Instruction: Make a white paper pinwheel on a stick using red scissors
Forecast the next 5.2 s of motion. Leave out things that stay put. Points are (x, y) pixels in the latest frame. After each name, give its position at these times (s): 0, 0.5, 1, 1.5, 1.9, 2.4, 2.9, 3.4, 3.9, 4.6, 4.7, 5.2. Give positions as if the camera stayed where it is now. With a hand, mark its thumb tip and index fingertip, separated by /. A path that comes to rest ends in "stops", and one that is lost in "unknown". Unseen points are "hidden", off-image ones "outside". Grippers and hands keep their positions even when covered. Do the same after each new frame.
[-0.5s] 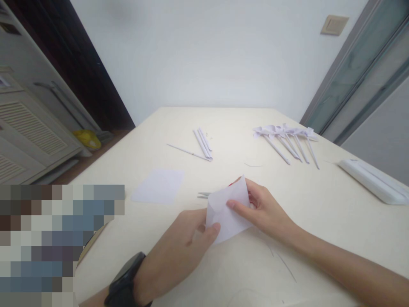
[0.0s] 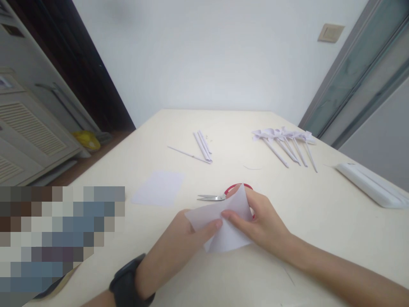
white paper square: (225, 223) (216, 218) (207, 213) (206, 209) (222, 217) (224, 219) (225, 212) (226, 208) (225, 208) (229, 209) (230, 212) (223, 200)
left hand: (221, 219)/(226, 212) (226, 227)/(232, 228) (219, 225)/(227, 228) (221, 218)/(227, 205) (225, 230)/(234, 218) (224, 235)/(231, 229) (226, 239)/(227, 240) (228, 237)/(228, 247) (227, 232)/(227, 246) (215, 228)/(218, 243) (216, 230)/(219, 246) (213, 218)/(218, 234)
right hand: (226, 212)/(226, 202) (233, 223)/(217, 205) (218, 257)/(204, 197) (220, 254)/(205, 198) (225, 225)/(224, 215) (227, 226)/(227, 213) (229, 219)/(228, 206) (230, 216)/(228, 204) (228, 216)/(226, 205) (233, 202)/(245, 209) (233, 203)/(245, 210) (236, 195)/(243, 204)

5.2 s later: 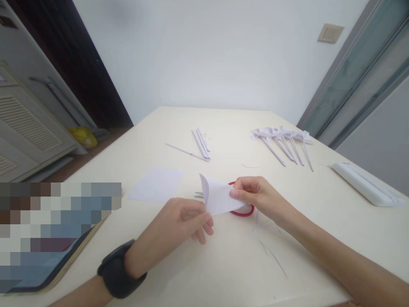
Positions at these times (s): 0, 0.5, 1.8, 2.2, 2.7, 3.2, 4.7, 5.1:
white paper square: (219, 197) (215, 189) (230, 210) (228, 211) (234, 218) (237, 231) (230, 211) (224, 200)
left hand: (209, 215)/(213, 231) (209, 206)/(211, 223) (214, 230)/(217, 246) (215, 229)/(217, 245) (217, 237)/(218, 254) (217, 253)/(214, 272) (213, 227)/(214, 244) (214, 219)/(215, 235)
right hand: (232, 193)/(239, 201) (234, 186)/(238, 196) (236, 185)/(242, 195) (229, 200)/(236, 205) (229, 196)/(239, 203) (224, 209)/(237, 211) (229, 191)/(239, 203) (231, 188)/(236, 202)

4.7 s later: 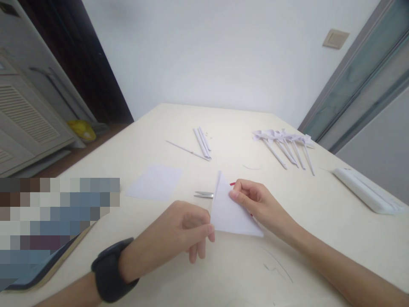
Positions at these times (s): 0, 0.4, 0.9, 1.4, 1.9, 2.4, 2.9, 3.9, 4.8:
white paper square: (231, 212) (226, 200) (219, 203) (209, 222) (209, 221) (190, 195) (204, 204) (217, 218) (221, 209)
left hand: (213, 228)/(214, 246) (214, 220)/(215, 237) (212, 209)/(219, 210) (213, 209)/(215, 210) (214, 209)/(211, 209) (190, 182)/(185, 179) (189, 176)/(188, 163) (210, 210)/(207, 217) (214, 210)/(220, 205)
right hand: (231, 192)/(240, 204) (233, 189)/(237, 204) (229, 195)/(237, 206) (218, 216)/(221, 216) (220, 212)/(224, 216) (236, 187)/(235, 191) (233, 195)/(233, 198) (227, 204)/(232, 207) (235, 196)/(240, 198)

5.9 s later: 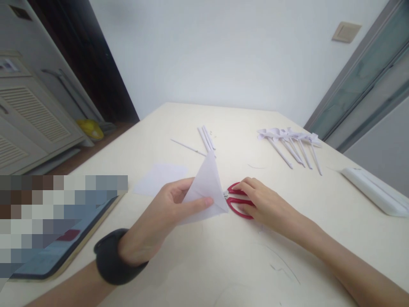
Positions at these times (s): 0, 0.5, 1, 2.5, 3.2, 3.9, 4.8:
white paper square: (206, 189) (201, 184) (197, 183) (188, 189) (190, 193) stops
red scissors: (235, 198) (242, 189) (244, 195) (241, 216) (237, 219) stops
left hand: (218, 197)/(221, 185) (208, 194)/(211, 173) (207, 189)/(210, 166) (203, 194)/(207, 176) (213, 193)/(210, 183) (212, 195)/(213, 186) (211, 199)/(214, 185)
right hand: (246, 203)/(233, 192) (244, 189)/(239, 195) (242, 205)/(236, 199) (233, 221)/(237, 225) (225, 225)/(235, 228) stops

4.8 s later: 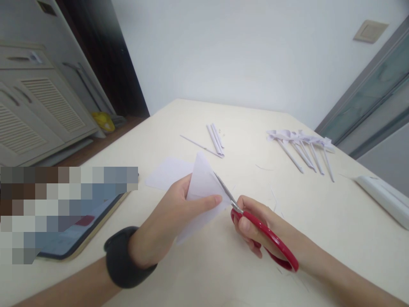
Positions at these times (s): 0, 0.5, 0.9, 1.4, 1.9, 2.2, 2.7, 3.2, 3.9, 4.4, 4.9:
white paper square: (203, 191) (204, 193) (203, 193) (203, 194) (203, 194) (203, 194) (203, 196) (203, 202) (209, 215) stops
left hand: (224, 196)/(225, 183) (224, 196)/(229, 188) (222, 194)/(228, 182) (224, 193)/(230, 188) (222, 190)/(228, 185) (222, 189)/(228, 186) (222, 187)/(224, 187) (216, 183)/(221, 187) (224, 197)/(228, 201) (224, 196)/(227, 201) (218, 186)/(221, 193)
right hand: (236, 223)/(246, 228) (237, 222)/(247, 228) (237, 221)/(246, 227) (233, 229)/(247, 228) (233, 227)/(247, 230) (232, 227)/(247, 229) (231, 225)/(245, 232) (230, 226)/(243, 230) (237, 222)/(241, 232) (232, 223)/(238, 237) (234, 225)/(239, 238)

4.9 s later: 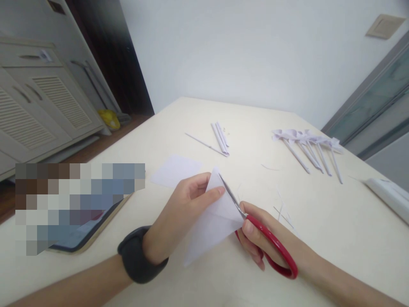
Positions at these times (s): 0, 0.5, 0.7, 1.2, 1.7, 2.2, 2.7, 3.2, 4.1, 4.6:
white paper square: (216, 215) (220, 221) (221, 221) (219, 221) (220, 220) (224, 228) stops
left hand: (226, 184)/(229, 192) (230, 191)/(233, 199) (230, 191)/(233, 199) (230, 192)/(233, 199) (228, 187)/(226, 200) (227, 188)/(219, 205) stops

